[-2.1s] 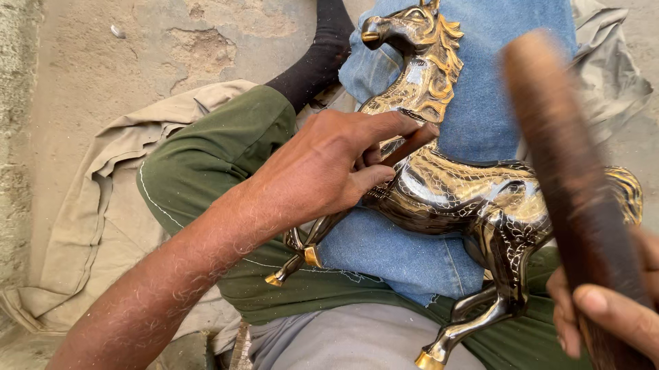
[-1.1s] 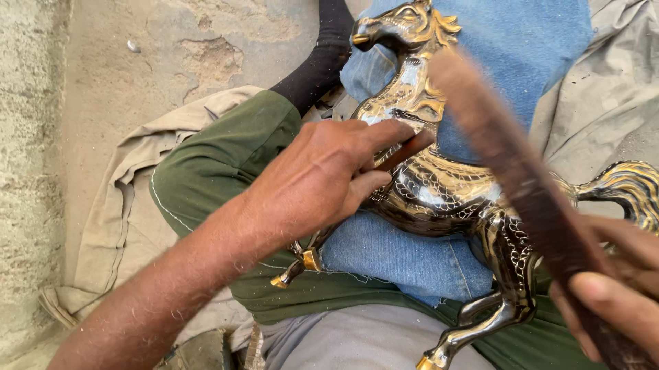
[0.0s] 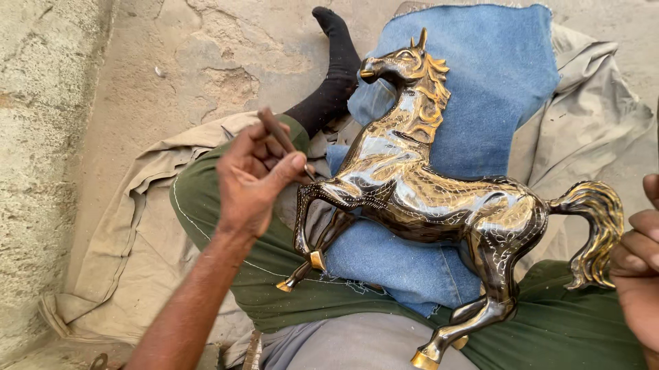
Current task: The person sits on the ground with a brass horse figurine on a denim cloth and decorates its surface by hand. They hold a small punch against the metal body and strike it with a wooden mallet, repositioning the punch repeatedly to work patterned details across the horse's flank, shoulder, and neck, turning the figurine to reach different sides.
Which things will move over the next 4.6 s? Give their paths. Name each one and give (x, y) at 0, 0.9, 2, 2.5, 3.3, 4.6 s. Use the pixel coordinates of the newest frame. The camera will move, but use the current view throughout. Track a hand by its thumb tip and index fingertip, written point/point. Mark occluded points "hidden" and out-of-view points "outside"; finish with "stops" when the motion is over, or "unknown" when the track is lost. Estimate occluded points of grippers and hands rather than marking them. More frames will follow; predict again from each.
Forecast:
small brown metal punch: (285, 142) (335, 187) (378, 82) (396, 64) (429, 91) (422, 105)
flat wooden mallet stick: hidden (583, 173) (652, 134) outside (640, 129) (604, 163)
left hand: (300, 157)/(288, 126) (355, 197)/(341, 190) (373, 115)/(378, 73) (391, 101)/(399, 56) (402, 106)/(438, 73) (403, 126)/(432, 92)
right hand: outside/(653, 200) (589, 176)/(557, 163) (636, 209)/(638, 163) (572, 233)/(600, 198) (588, 240)/(597, 200) (581, 251)/(568, 229)

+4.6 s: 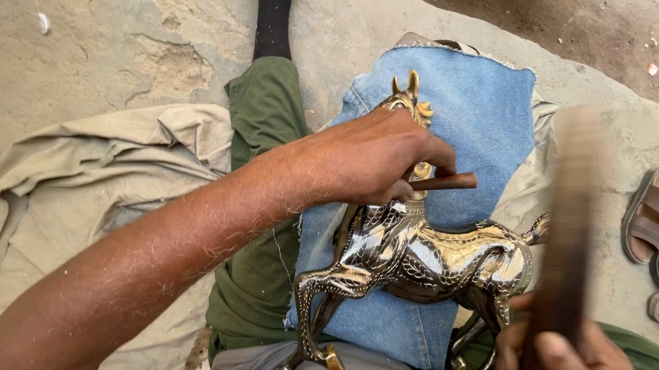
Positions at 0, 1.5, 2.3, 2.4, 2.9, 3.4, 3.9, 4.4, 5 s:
small brown metal punch: (437, 183) (429, 184) (419, 192) (420, 192) (416, 192) (413, 187) (411, 189) (410, 196) (408, 208)
flat wooden mallet stick: (566, 247) (519, 245) (625, 265) (539, 245) (520, 239) (555, 232) (606, 233) (639, 293) (541, 248)
left hand: (412, 200)/(450, 172) (400, 203)/(436, 171) (395, 216)/(433, 179) (397, 213)/(433, 175) (397, 213)/(436, 176) (396, 217)/(430, 174) (393, 218)/(420, 175) (394, 218)/(422, 177) (393, 231)/(420, 195)
right hand: (543, 331)/(525, 298) (534, 332)/(532, 306) (556, 333)/(547, 300) (540, 328)/(537, 295) (536, 332)/(545, 306) (544, 343)/(546, 309) (547, 341)/(553, 308) (563, 351)/(562, 311) (560, 367)/(565, 323)

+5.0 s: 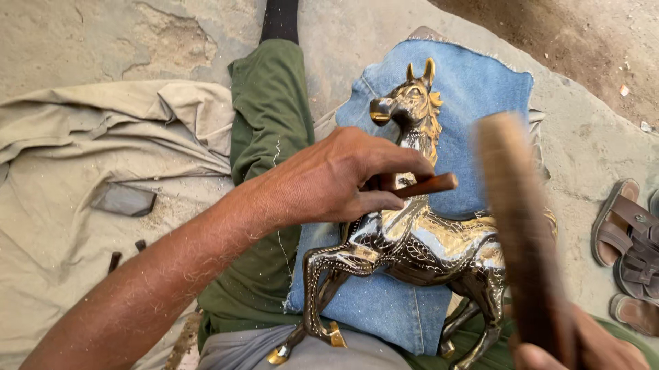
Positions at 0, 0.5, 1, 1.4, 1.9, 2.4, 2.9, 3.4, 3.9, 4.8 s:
small brown metal punch: (420, 188) (418, 193) (421, 197) (418, 200) (418, 202) (418, 205) (416, 208) (413, 208) (411, 210) (410, 218)
flat wooden mallet stick: (525, 242) (554, 236) (624, 283) (534, 249) (579, 238) (625, 269) (627, 316) (625, 285) (574, 254) (630, 300)
left hand: (403, 210)/(432, 177) (397, 213)/(426, 179) (400, 219)/(426, 187) (395, 218)/(427, 188) (394, 223)/(424, 191) (394, 229)/(432, 189) (390, 230)/(430, 191) (393, 232)/(425, 194) (392, 233)/(421, 194) (392, 240)/(423, 202)
right hand: (537, 349)/(542, 311) (530, 350)/(520, 299) (536, 356)/(538, 320) (541, 362)/(544, 315) (547, 352)/(546, 306) (561, 353)/(562, 315) (560, 356)/(554, 315) (544, 366)/(546, 332) (554, 369)/(551, 335) (545, 365)/(553, 323)

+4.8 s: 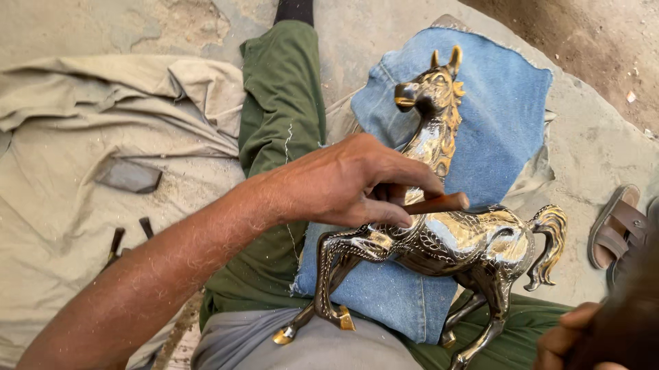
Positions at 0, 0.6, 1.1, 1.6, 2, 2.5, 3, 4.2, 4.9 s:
small brown metal punch: (431, 206) (428, 205) (431, 211) (433, 215) (422, 190) (274, 136) (437, 140) (450, 148) (444, 146)
flat wooden mallet stick: (630, 298) (511, 247) (522, 248) (537, 253) (493, 252) (546, 240) (618, 306) (657, 174) (653, 224)
left hand: (412, 227)/(446, 190) (409, 230)/(441, 197) (408, 239)/(444, 203) (411, 247)/(447, 212) (394, 208)/(421, 173) (288, 158)/(281, 125) (420, 164)/(459, 120) (420, 172)/(462, 130) (417, 175)/(458, 133)
right hand: (543, 357)/(553, 318) (544, 360)/(543, 319) (537, 342)/(524, 337) (537, 353)/(525, 333) (512, 339)/(498, 315) (524, 318)/(514, 285) (555, 289)/(584, 272) (587, 255)/(603, 225) (580, 239)/(592, 224)

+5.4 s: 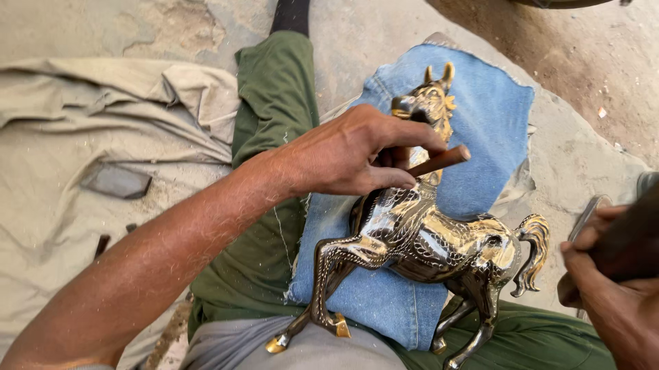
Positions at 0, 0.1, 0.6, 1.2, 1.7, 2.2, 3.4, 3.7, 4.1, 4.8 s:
small brown metal punch: (433, 164) (432, 171) (432, 171) (428, 177) (397, 147) (379, 191) (370, 189) (369, 189) (371, 188) (377, 192)
flat wooden mallet stick: (618, 245) (541, 204) (630, 237) (548, 203) (604, 225) (585, 174) (483, 135) (561, 84) (585, 139) (575, 86)
left hand: (410, 190)/(449, 152) (408, 194)/(445, 160) (406, 193)/(444, 158) (406, 199)/(441, 163) (382, 191)/(402, 138) (380, 221)/(376, 188) (376, 221)/(370, 195) (376, 219)/(375, 193) (374, 222)/(368, 194) (373, 223)/(375, 190)
right hand: (562, 250)/(577, 235) (562, 253)/(577, 235) (569, 246)/(604, 220) (580, 247)/(593, 241) (540, 265)/(561, 246) (537, 254)/(543, 243) (528, 170)/(526, 139) (530, 159)/(539, 137) (551, 149)/(540, 124) (546, 174)/(543, 140)

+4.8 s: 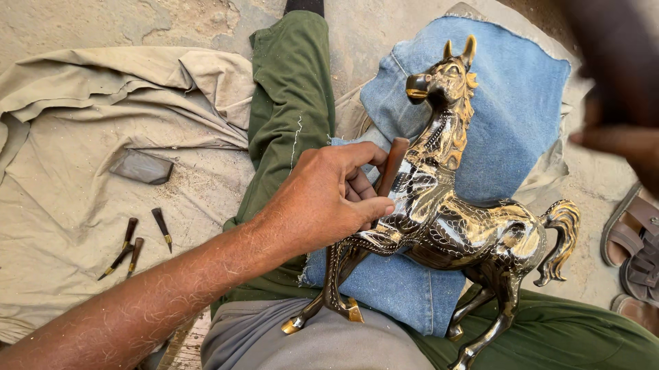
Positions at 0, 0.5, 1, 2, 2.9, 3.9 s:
small brown metal punch: (389, 175) (390, 174) (397, 176) (408, 187) (410, 194) (370, 180)
flat wooden mallet stick: (616, 57) (637, 109) (557, 92) (644, 183) (641, 236) (592, 258)
left hand: (385, 206)/(387, 173) (390, 205)/(392, 181) (392, 210)/(399, 175) (390, 220)/(418, 172) (390, 228)/(426, 177) (368, 220)/(375, 170)
right hand: (577, 155)/(576, 119) (580, 168)/(592, 126) (576, 202)/(580, 162) (579, 241)/(584, 226) (585, 252)/(599, 243) (533, 321)/(547, 289)

